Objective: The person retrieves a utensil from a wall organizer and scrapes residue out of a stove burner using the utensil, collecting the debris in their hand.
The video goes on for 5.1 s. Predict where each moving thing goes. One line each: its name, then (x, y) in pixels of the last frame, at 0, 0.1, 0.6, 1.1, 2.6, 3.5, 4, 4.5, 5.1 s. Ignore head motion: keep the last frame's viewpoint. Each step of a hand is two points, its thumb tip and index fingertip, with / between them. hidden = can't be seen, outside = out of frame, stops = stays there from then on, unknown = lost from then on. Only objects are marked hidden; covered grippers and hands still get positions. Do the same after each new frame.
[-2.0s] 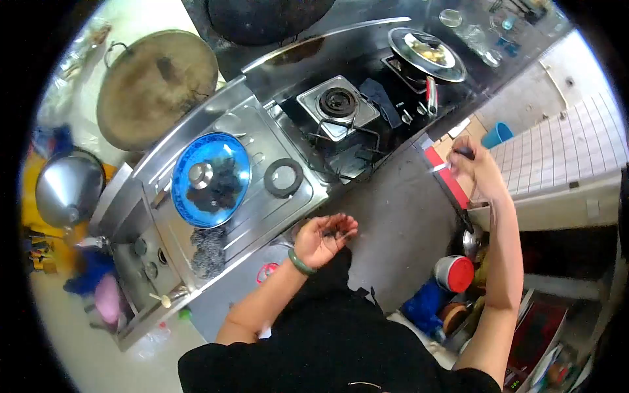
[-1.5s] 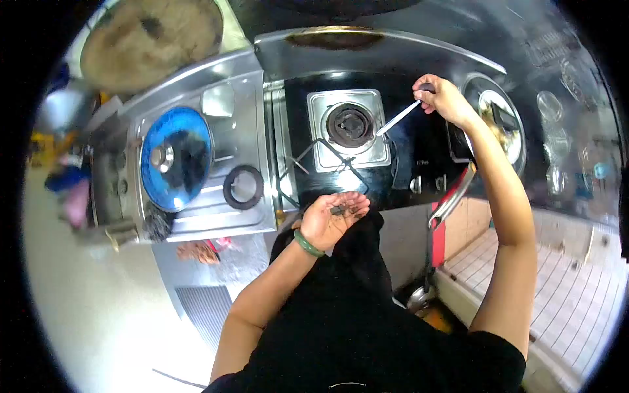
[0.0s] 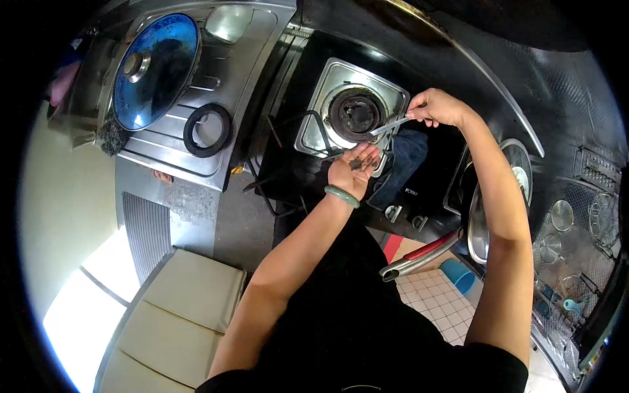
metal spoon: (396, 123) (396, 123) (397, 118) (398, 119) (395, 127) (395, 127) (400, 135) (397, 127) (392, 127)
right hand: (410, 116)/(412, 118) (410, 116)/(411, 118) (407, 113)/(408, 115) (408, 111)/(410, 114) (406, 122)/(407, 123) (408, 122)/(409, 123) (418, 133)/(418, 128) (418, 122)/(417, 118) (405, 122)/(406, 124)

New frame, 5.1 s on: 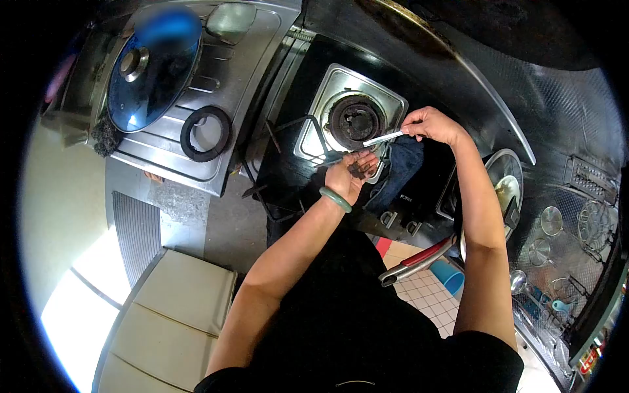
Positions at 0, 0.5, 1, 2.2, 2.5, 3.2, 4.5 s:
right hand: (404, 131)/(404, 132) (404, 131)/(405, 133) (408, 131)/(408, 133) (404, 145)/(404, 147) stops

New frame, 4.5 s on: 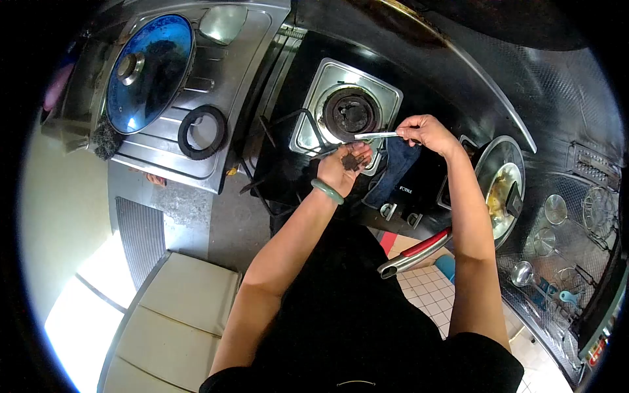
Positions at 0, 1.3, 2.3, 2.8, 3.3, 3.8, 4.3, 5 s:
metal spoon: (384, 135) (382, 137) (393, 137) (383, 134) (383, 133) (389, 144) (382, 141) (375, 143)
right hand: (400, 133)/(399, 134) (397, 135)/(397, 138) (413, 135)/(414, 133) (397, 130)/(397, 132) (397, 130)/(398, 132) (408, 139)/(408, 138) (402, 141)/(405, 137) (389, 145)/(389, 149)

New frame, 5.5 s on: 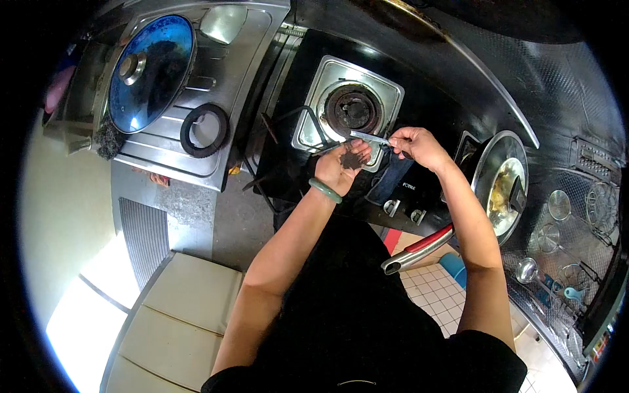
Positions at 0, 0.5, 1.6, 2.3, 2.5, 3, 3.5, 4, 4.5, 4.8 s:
right hand: (392, 142)/(391, 145) (395, 144)/(394, 147) (396, 138)/(395, 140) (395, 137)/(393, 140) (397, 139)/(394, 140) (408, 141)/(409, 140) (398, 141)/(400, 142) (387, 144)/(386, 148) stops

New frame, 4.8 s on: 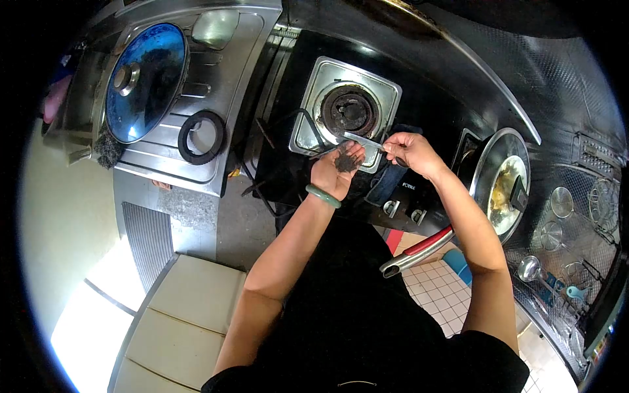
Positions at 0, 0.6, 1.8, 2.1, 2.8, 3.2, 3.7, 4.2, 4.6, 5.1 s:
metal spoon: (371, 143) (377, 155) (370, 143) (371, 144) (379, 158) (373, 147) (365, 146) (363, 148) (366, 150) (368, 152)
right hand: (385, 146)/(385, 150) (394, 156)/(394, 156) (384, 146)/(383, 150) (383, 146)/(381, 150) (398, 158)/(401, 156) (390, 153)/(389, 156) (376, 149)/(376, 155) (372, 152)/(372, 156) (373, 156)/(374, 159) (379, 159)/(380, 162)

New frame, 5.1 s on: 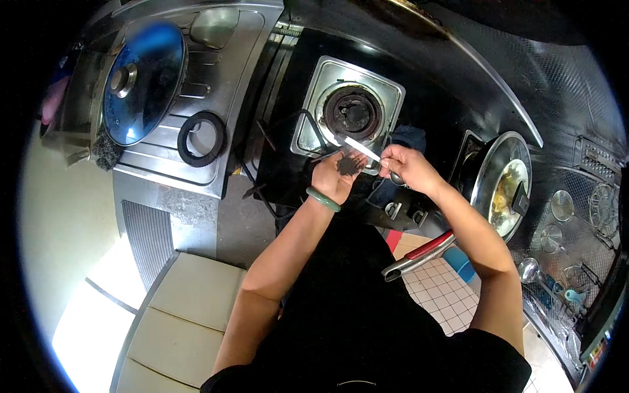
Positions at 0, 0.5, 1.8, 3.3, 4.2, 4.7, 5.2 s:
metal spoon: (371, 154) (372, 153) (361, 153) (344, 121) (357, 140) (363, 142) (368, 143)
right hand: (382, 161)/(383, 164) (389, 161)/(391, 163) (368, 160)/(370, 163) (373, 144)/(369, 136) (389, 155)/(381, 145) (398, 153)/(386, 143) (401, 158)/(390, 148)

